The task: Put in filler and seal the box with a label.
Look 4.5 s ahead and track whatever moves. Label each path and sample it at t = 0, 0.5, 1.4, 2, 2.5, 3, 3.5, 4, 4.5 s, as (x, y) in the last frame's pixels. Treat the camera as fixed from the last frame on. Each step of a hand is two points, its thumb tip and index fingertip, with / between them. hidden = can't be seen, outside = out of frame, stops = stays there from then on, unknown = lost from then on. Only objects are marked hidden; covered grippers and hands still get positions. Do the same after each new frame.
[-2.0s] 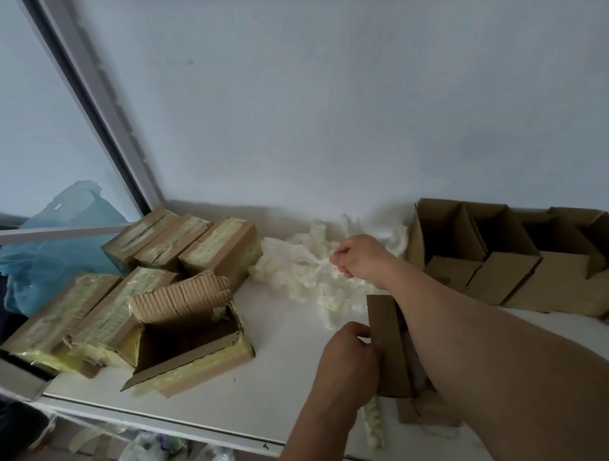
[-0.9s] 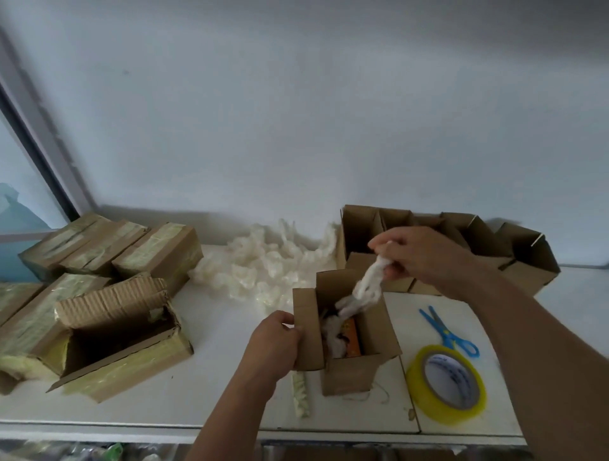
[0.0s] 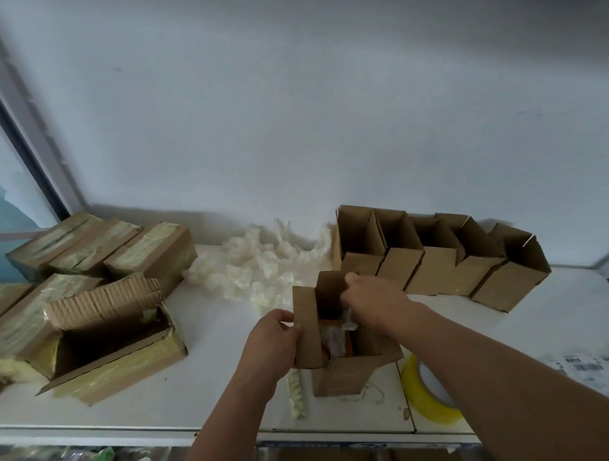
small brown cardboard box: (341, 344) (347, 364) (356, 358) (356, 356) (350, 360) (355, 358) (361, 359) (356, 356) (353, 359)
piece of white plastic filler: (339, 333) (342, 355) (356, 346) (356, 346) (356, 346) (356, 346) (356, 346) hidden hidden
left hand: (296, 319)/(298, 314) (297, 320)/(299, 316) (304, 330)/(310, 326) (348, 336)/(322, 320) (351, 361)/(315, 319) (361, 367)/(334, 296) (342, 336)/(351, 317) (349, 337)/(343, 313) (346, 337)/(328, 308)
right hand: (353, 315)/(347, 304) (357, 339)/(359, 342) (333, 313)/(357, 339) (365, 285)/(353, 287) (388, 294)/(356, 317) (379, 307)/(361, 302) (394, 300)/(370, 297) (369, 328)/(370, 313) (368, 330)/(367, 313)

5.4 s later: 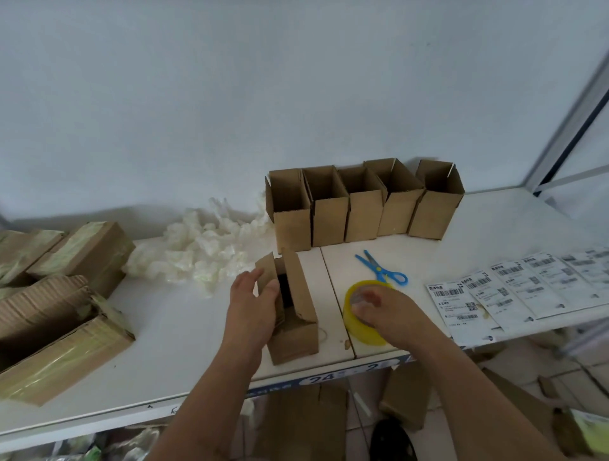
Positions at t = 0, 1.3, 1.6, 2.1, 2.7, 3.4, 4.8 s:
small brown cardboard box: (289, 309) (275, 306) (275, 306) (275, 306) (275, 306) (275, 306) (278, 321)
yellow tape roll: (371, 311) (323, 263) (318, 269) (305, 311) (296, 293) (291, 288) (308, 336)
left hand: (270, 274)/(260, 263) (333, 260)/(326, 237) (296, 238)/(300, 244) (267, 238)/(273, 243) (266, 239)/(270, 243) (270, 243)/(270, 250) (302, 259)/(292, 270)
right hand: (354, 304)/(353, 299) (333, 262)/(319, 261) (317, 257)/(307, 257) (283, 273)/(296, 285) (267, 265)/(281, 276) (267, 254)/(284, 270) (296, 290)/(305, 315)

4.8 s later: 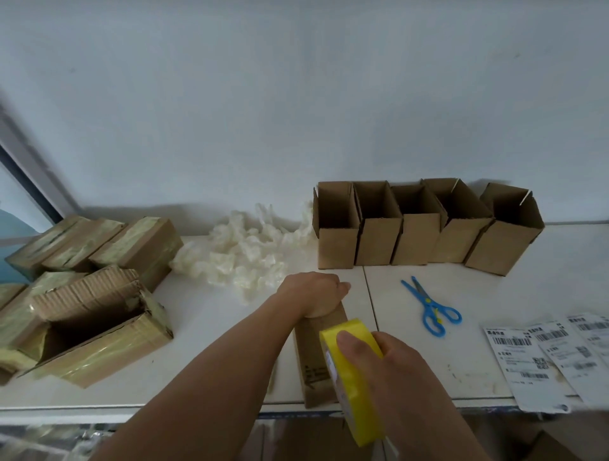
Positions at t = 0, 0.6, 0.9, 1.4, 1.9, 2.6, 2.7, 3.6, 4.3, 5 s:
small brown cardboard box: (316, 347) (329, 355) (335, 363) (333, 352) (331, 331) (335, 319) (334, 315) (329, 297) stops
yellow tape roll: (354, 382) (351, 437) (347, 442) (346, 446) (336, 413) (339, 406) (338, 400) (335, 372) (335, 369) (337, 374)
cream utility knife: (272, 378) (272, 378) (272, 378) (272, 378) (272, 378) (272, 378) (272, 378) (272, 378) (264, 337) (350, 318)
left hand: (346, 280)/(333, 288) (355, 281)/(330, 294) (348, 302)/(330, 301) (366, 357)/(327, 295) (365, 338)/(332, 287) (349, 333)/(326, 279) (346, 328)/(326, 276) (322, 276)/(302, 260) (260, 331)/(264, 345) (315, 300)/(311, 319)
right hand: (343, 324)/(351, 353) (331, 378)/(338, 405) (333, 380)/(340, 404) (331, 393)/(337, 413) (328, 367)/(329, 376) (323, 366)/(322, 379) (323, 358)/(322, 376) (320, 347)/(325, 351) (341, 330)/(351, 329) (355, 303)/(346, 312)

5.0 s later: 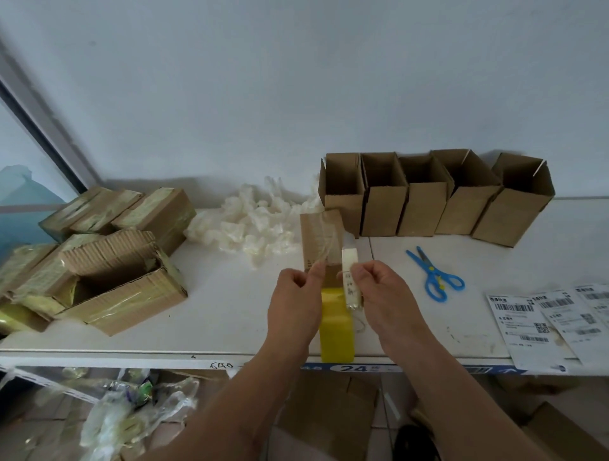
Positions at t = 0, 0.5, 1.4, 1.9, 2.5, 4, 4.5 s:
yellow tape roll: (336, 325) (331, 323) (326, 334) (328, 336) (327, 335) (310, 335) (313, 332)
cream utility knife: (351, 278) (356, 239) (345, 246) (350, 285) (370, 297) (399, 306) (399, 306)
left hand: (316, 257)/(314, 277) (334, 278)/(325, 283) (325, 289)/(328, 295) (320, 290)/(324, 293) (324, 292)/(328, 296) (310, 283)/(318, 286) (307, 285)/(318, 288)
right hand: (355, 262)/(347, 270) (336, 256)/(348, 238) (348, 246)/(345, 257) (346, 279)/(342, 290) (373, 298)/(370, 290) (321, 262)/(327, 244) (317, 301)/(323, 282)

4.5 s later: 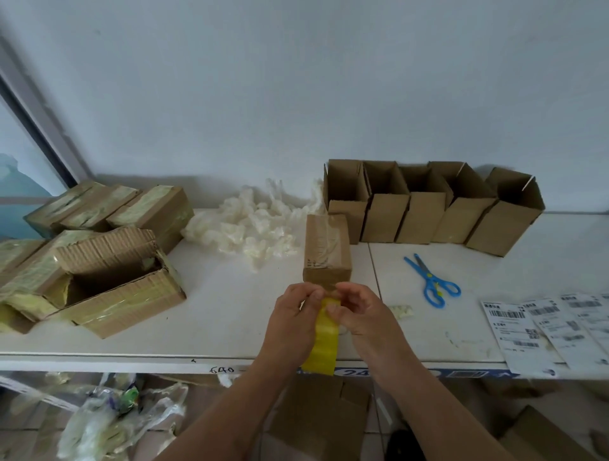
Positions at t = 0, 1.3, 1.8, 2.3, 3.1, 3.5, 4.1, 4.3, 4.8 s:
small brown cardboard box: (327, 251) (327, 251) (327, 251) (327, 251) (327, 251) (327, 251) (332, 252) (331, 258) (325, 285)
yellow tape roll: (323, 336) (331, 335) (339, 336) (341, 335) (321, 323) (241, 301) stops
left hand: (317, 289)/(328, 292) (327, 295)/(336, 281) (337, 301)/(339, 295) (335, 300)/(339, 300) (322, 287)/(318, 290) (281, 295)/(272, 301) (314, 238)/(323, 246) (312, 246)/(320, 252) (317, 238)/(297, 216)
right hand: (326, 304)/(332, 286) (340, 297)/(334, 304) (342, 297)/(336, 302) (343, 299)/(337, 302) (336, 274)/(323, 290) (340, 259)/(346, 264) (325, 282)/(349, 233) (320, 291)/(336, 252) (324, 329)/(335, 280)

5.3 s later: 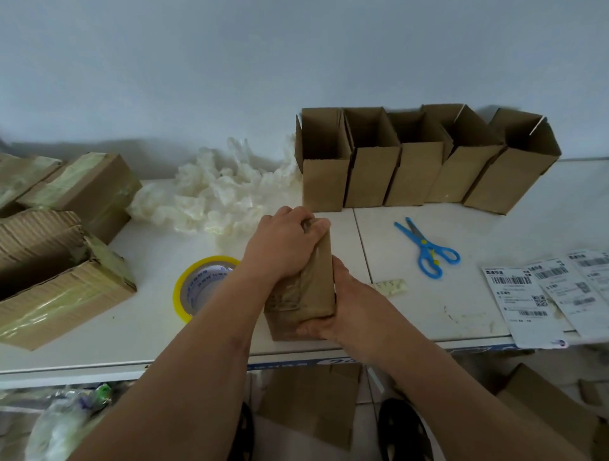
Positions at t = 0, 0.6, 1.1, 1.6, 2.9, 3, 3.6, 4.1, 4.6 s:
small brown cardboard box: (303, 283) (304, 284) (305, 283) (327, 313) (308, 283) (308, 283) (308, 283) (308, 283) (303, 302)
white shipping label: (522, 305) (522, 305) (522, 305) (522, 305) (530, 285) (529, 279) (389, 245) (311, 252) (307, 256)
left hand: (324, 217)/(313, 218) (320, 210)/(302, 238) (316, 207)/(305, 233) (374, 208)/(359, 198) (461, 273)/(441, 252) (449, 269)/(432, 248) (288, 276)/(281, 248) (286, 324)/(255, 261) (295, 320)/(271, 267)
right hand: (294, 320)/(317, 259) (305, 279)/(308, 271) (300, 274)/(319, 258) (399, 271)/(394, 273) (549, 292)/(554, 302) (554, 286)/(556, 294) (421, 250)/(415, 256) (338, 249)/(336, 254) (331, 252)/(332, 253)

